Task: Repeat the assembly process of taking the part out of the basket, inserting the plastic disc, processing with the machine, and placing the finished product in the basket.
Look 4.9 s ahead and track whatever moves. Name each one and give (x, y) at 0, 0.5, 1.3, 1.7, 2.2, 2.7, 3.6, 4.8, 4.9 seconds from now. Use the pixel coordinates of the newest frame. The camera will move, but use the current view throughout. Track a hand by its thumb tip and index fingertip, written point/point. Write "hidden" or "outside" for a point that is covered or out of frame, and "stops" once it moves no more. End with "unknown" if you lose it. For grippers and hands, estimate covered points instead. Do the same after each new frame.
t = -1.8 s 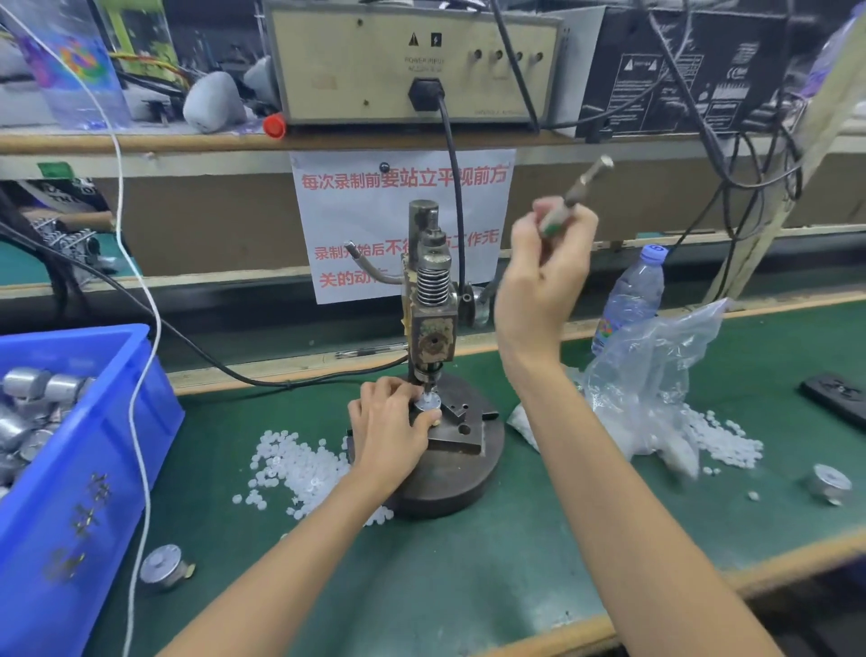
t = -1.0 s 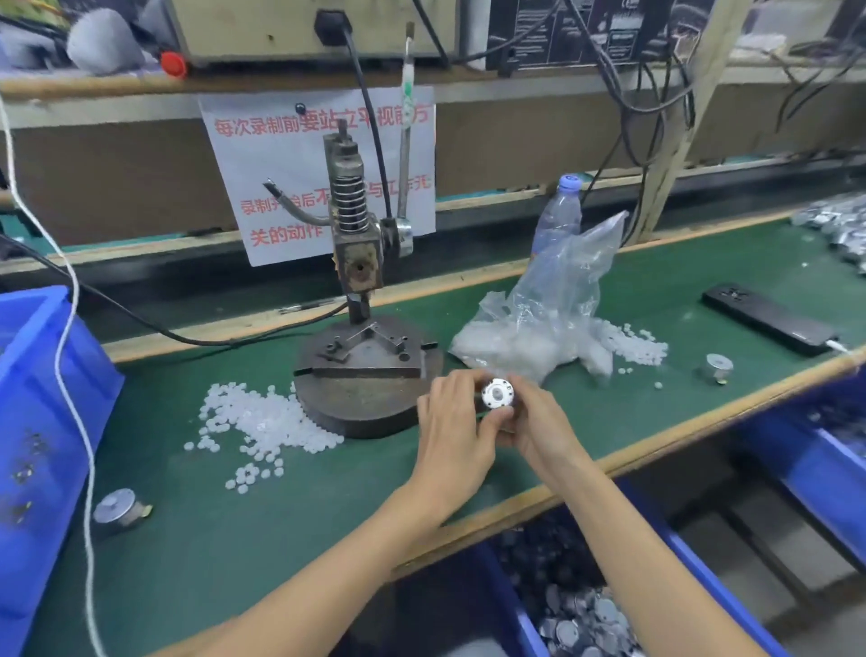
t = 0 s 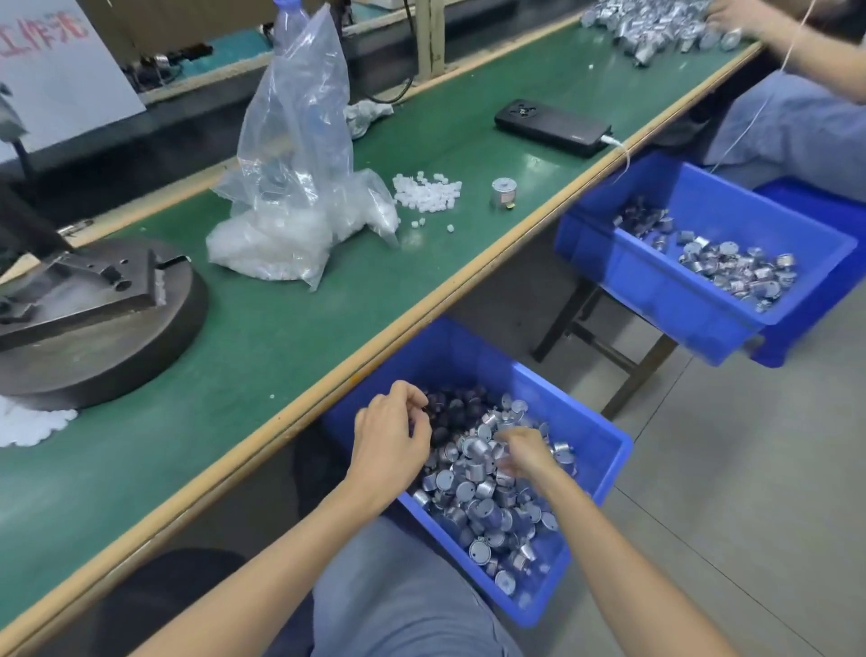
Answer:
left hand: (419, 408)/(426, 404) (364, 348)/(368, 341) outside outside outside outside outside (6, 496)/outside (8, 494)/outside
right hand: (505, 438)/(492, 440) (474, 312)/(463, 318) outside outside outside outside outside (14, 472)/outside (11, 473)/outside

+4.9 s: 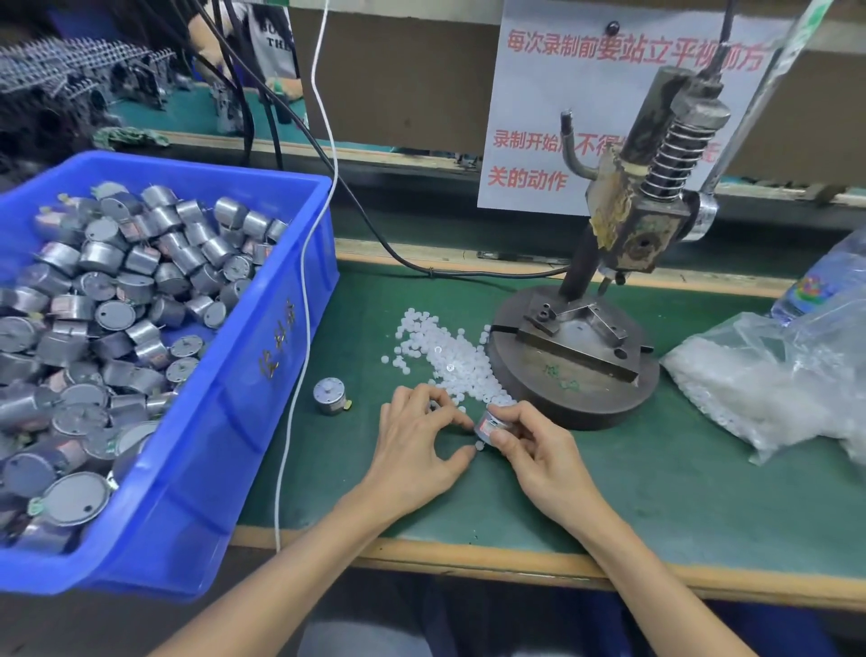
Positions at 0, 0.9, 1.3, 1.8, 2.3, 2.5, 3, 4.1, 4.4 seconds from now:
left hand: (479, 442)/(474, 423) (474, 441)/(480, 404) (476, 440)/(476, 413) (483, 439)/(476, 419) (472, 433)/(472, 422) (475, 435)/(471, 423) (459, 428)/(479, 411) (488, 441)/(479, 419) (478, 431)/(482, 419)
right hand: (489, 431)/(487, 422) (484, 442)/(480, 423) (483, 442)/(478, 427) (489, 427)/(490, 423) (488, 425)/(489, 426) (485, 425)/(486, 424) (481, 437)/(474, 424) (494, 405)/(495, 429) (490, 397)/(472, 421)

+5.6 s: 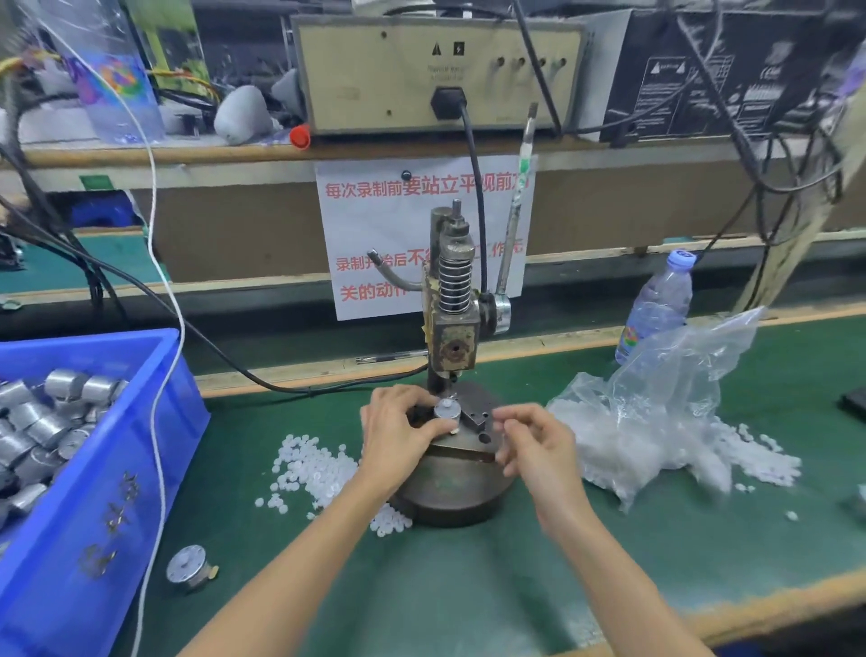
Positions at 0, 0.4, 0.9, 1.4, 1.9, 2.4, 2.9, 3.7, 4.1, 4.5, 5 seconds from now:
metal press lever: (517, 201) (514, 202) (572, 253) (567, 219) (514, 217) stops
small silver cylindrical motor: (448, 410) (448, 412) (448, 409) (448, 410) (455, 428) (581, 510) outside hidden hidden hidden hidden
left hand: (457, 414)/(441, 397) (459, 410)/(442, 392) (458, 408)/(440, 391) (458, 408)/(440, 390) (465, 435)/(449, 413) (586, 532)/(583, 502) outside outside outside (540, 466)/(527, 479) (147, 400)/(124, 407)
right hand: (508, 426)/(492, 419) (502, 166)/(499, 160) (560, 231)/(563, 246) (555, 202)/(544, 214) (510, 409)/(499, 397) (584, 495)/(563, 492) outside/(778, 650) outside (823, 643)/outside (567, 462)/(589, 471) (224, 401)/(222, 394)

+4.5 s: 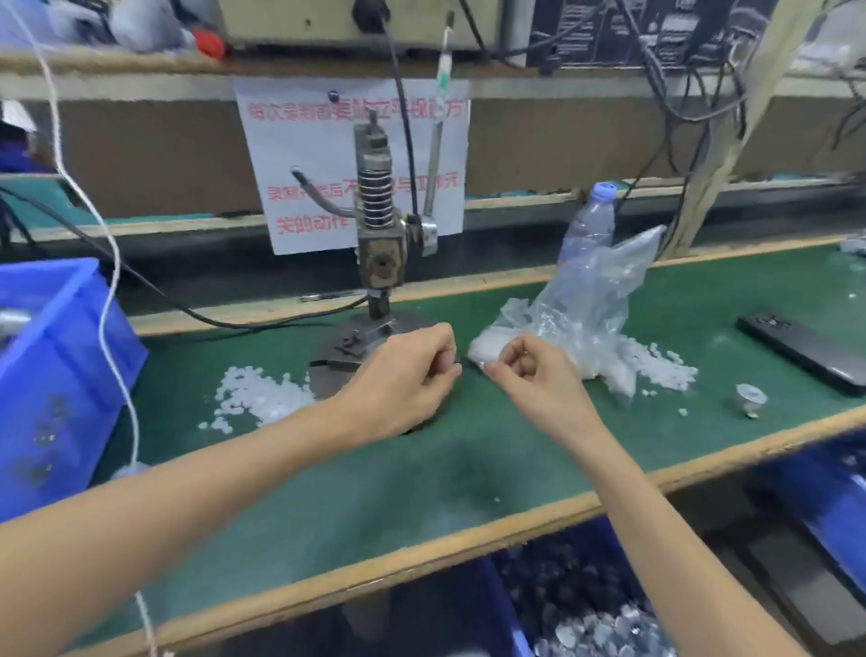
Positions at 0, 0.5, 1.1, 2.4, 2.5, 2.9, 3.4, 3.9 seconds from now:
small silver cylindrical motor: hidden hidden hidden outside outside (242, 390) (313, 438) (307, 450)
left hand: (456, 365)/(439, 370) (53, 307)/(22, 305) outside outside outside (192, 382)/(184, 375) (255, 458)/(252, 466) (287, 457)/(289, 464)
right hand: (484, 364)/(501, 370) (141, 312)/(138, 305) outside outside outside (216, 421)/(217, 392) (305, 445)/(298, 425) (304, 456)/(299, 442)

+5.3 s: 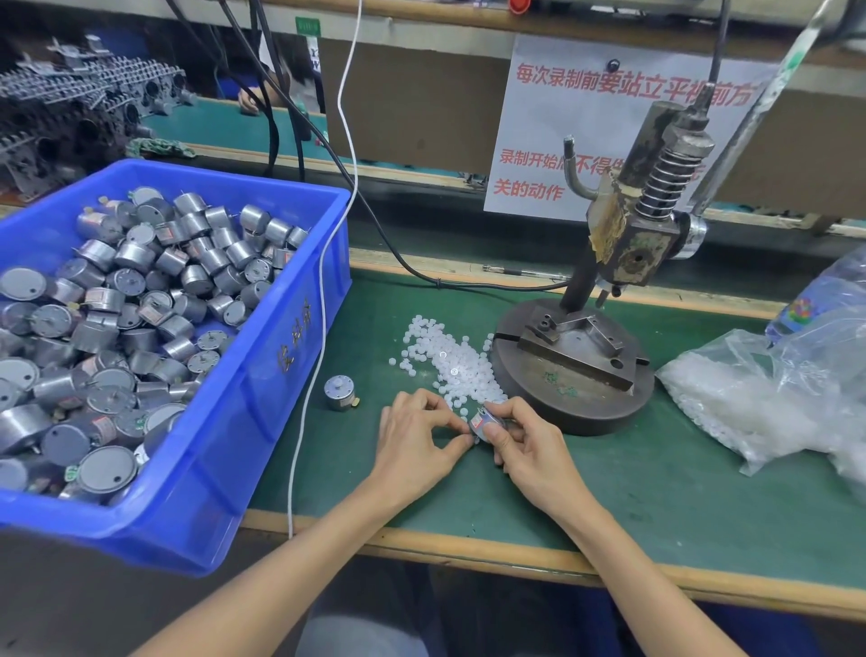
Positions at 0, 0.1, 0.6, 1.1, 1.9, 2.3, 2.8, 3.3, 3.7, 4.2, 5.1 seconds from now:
metal press lever: (760, 106) (760, 106) (760, 106) (760, 106) (760, 106) (760, 106) (857, 161) (852, 188) (762, 121) stops
small silver cylindrical motor: (486, 424) (486, 425) (482, 424) (480, 425) (584, 340) (583, 329) (584, 328) (583, 329) (584, 329) (612, 404) outside
left hand: (477, 429)/(474, 427) (478, 429)/(473, 426) (471, 419)/(484, 408) (472, 417)/(479, 405) (605, 348)/(574, 325) (605, 338)/(579, 309) (602, 335)/(581, 313) (599, 333)/(576, 311) (595, 334)/(578, 309) (614, 424)/(614, 390) outside
right hand: (481, 422)/(485, 421) (482, 422)/(483, 421) (479, 436)/(472, 418) (476, 435)/(472, 423) (618, 384)/(608, 379) (711, 273)/(713, 254) (852, 121)/(844, 155) (859, 154)/(834, 180) (730, 234)/(730, 194) (630, 403)/(612, 395) outside

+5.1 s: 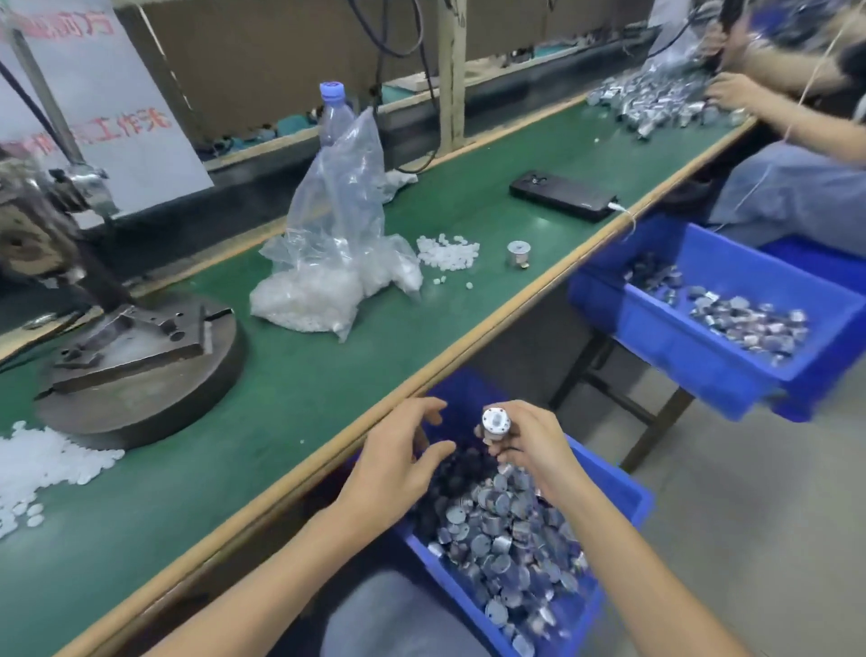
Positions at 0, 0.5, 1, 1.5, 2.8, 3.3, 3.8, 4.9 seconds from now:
left hand: (451, 444)/(447, 407) (456, 472)/(453, 440) (444, 458)/(453, 437) (277, 400)/(291, 379) outside outside outside (25, 514)/(15, 515)
right hand: (497, 413)/(481, 415) (527, 480)/(515, 488) (527, 437)/(517, 443) (385, 305)/(400, 315) outside outside outside (74, 463)/(34, 465)

